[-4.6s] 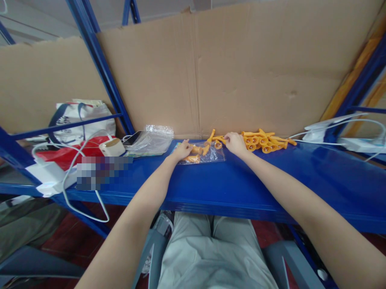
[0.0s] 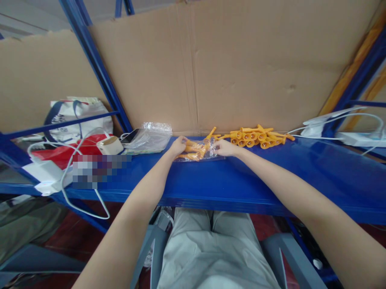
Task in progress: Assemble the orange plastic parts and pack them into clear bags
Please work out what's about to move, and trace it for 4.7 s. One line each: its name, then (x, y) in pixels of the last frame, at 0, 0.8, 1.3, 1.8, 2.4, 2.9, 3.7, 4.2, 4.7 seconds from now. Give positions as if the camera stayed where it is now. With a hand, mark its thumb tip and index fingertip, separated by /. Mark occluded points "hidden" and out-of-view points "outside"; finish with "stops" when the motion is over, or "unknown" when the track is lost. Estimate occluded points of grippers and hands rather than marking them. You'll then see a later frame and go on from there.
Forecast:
orange plastic horn-shaped part: (210, 135) (210, 136) (217, 136) (224, 135) (226, 124) (220, 150) (211, 145) (207, 146) hidden

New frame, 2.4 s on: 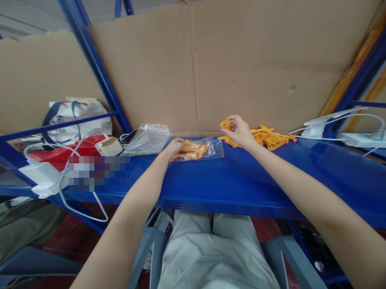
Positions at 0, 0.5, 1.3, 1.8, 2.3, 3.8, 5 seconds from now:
clear plastic bag with colorful header: (198, 149) (197, 149) (200, 150) (203, 150) (203, 151) (204, 151) (204, 155)
orange plastic horn-shaped part: (226, 124) (220, 150) (211, 145) (207, 147) hidden hidden hidden
left hand: (185, 143)/(186, 141) (186, 144)/(187, 141) (189, 138)/(193, 140) (194, 138)/(195, 140) (200, 141)/(198, 139) (194, 135)/(195, 135) (194, 140)/(194, 141)
right hand: (222, 128)/(224, 118) (219, 154)/(214, 149) (217, 149)/(217, 150) (216, 149)/(215, 149) (213, 150)/(209, 148) (214, 151)/(212, 148) (227, 138)/(227, 139)

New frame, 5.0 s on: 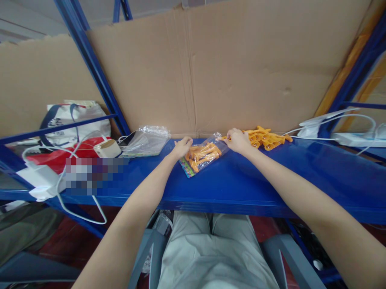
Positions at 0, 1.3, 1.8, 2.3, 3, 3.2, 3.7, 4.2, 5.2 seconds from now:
clear plastic bag with colorful header: (202, 156) (201, 164) (204, 164) (206, 164) (206, 162) (205, 163) (207, 165) (211, 170) hidden
left hand: (193, 141)/(193, 142) (194, 146)/(192, 142) (193, 149)/(191, 144) (195, 149)/(191, 146) (187, 149)/(192, 152) (187, 149)/(192, 151) (191, 145)/(197, 148) (196, 146)/(203, 149) (183, 138)/(187, 139)
right hand: (225, 139)/(225, 140) (219, 142)/(220, 141) (221, 145)/(220, 142) (219, 147)/(220, 144) (224, 149)/(224, 152) (218, 146)/(223, 152) (214, 147)/(219, 149) (209, 150)/(212, 154) unknown

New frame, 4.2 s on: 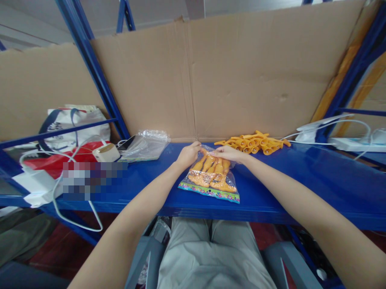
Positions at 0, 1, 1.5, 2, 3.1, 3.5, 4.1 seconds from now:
clear plastic bag with colorful header: (210, 175) hidden hidden (331, 149) (335, 151) (328, 151) (328, 151)
left hand: (195, 151)/(202, 153) (182, 142)/(187, 144) (183, 144)/(188, 144) (183, 144)/(188, 143) (183, 146)/(187, 145) (171, 151)/(166, 148) (166, 155)/(164, 152)

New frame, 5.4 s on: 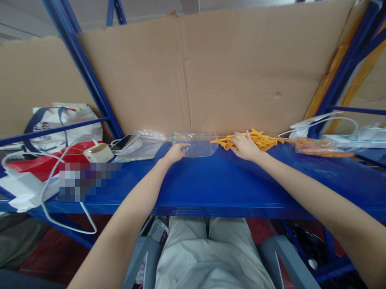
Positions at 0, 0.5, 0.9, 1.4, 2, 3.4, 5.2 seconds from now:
clear plastic bag with colorful header: (194, 144) (194, 145) (193, 145) (195, 148) (195, 151) (184, 149) (190, 150)
orange plastic horn-shaped part: hidden hidden (222, 146) (223, 140) (222, 145) (211, 149) (200, 150)
left hand: (180, 153)/(191, 147) (179, 152)/(188, 146) (177, 152)/(186, 147) (180, 150)/(184, 147) (179, 155)/(187, 155) (202, 156)/(198, 158) (173, 149)/(166, 147)
right hand: (232, 146)/(228, 142) (222, 146)/(224, 140) (223, 149)/(224, 144) (228, 141)/(227, 140) (227, 143)/(227, 139) (218, 152)/(217, 146) (207, 155)/(209, 148)

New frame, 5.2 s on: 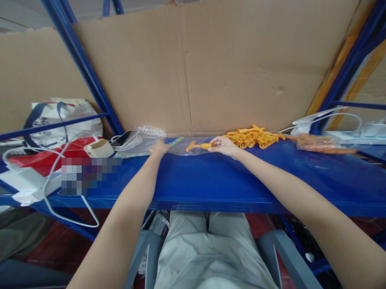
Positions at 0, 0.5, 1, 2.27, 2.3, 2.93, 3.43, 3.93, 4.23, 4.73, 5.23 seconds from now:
clear plastic bag with colorful header: (190, 146) (196, 144) (204, 143) (198, 148) (198, 148) (200, 149) (198, 150) (197, 149) (196, 150) (194, 149) (200, 153)
orange plastic horn-shaped part: (200, 146) (199, 148) (197, 145) (189, 155) (189, 155) (190, 153) (191, 153) (191, 153) (190, 153) (189, 152) (194, 157)
orange plastic horn-shaped part: hidden hidden hidden hidden hidden (229, 137) (230, 139) (228, 137) (232, 129) (219, 141) (208, 148)
left hand: (173, 146)/(166, 143) (177, 148)/(179, 140) (182, 149)/(184, 139) (181, 145)/(183, 144) (180, 145)/(182, 144) (182, 139)/(179, 132) (190, 146)/(189, 145) (189, 146)/(188, 146) (187, 146)/(187, 146) (186, 146)/(186, 145) (194, 149)/(192, 143)
right hand: (207, 151)/(210, 144) (208, 153)/(211, 146) (208, 150)/(212, 144) (211, 153)/(203, 146) (214, 151)/(205, 145) (231, 142)/(230, 141) (228, 146)/(229, 139) (231, 135)/(232, 138) (236, 127)/(239, 129) (224, 139)/(225, 139) (211, 152)/(214, 149)

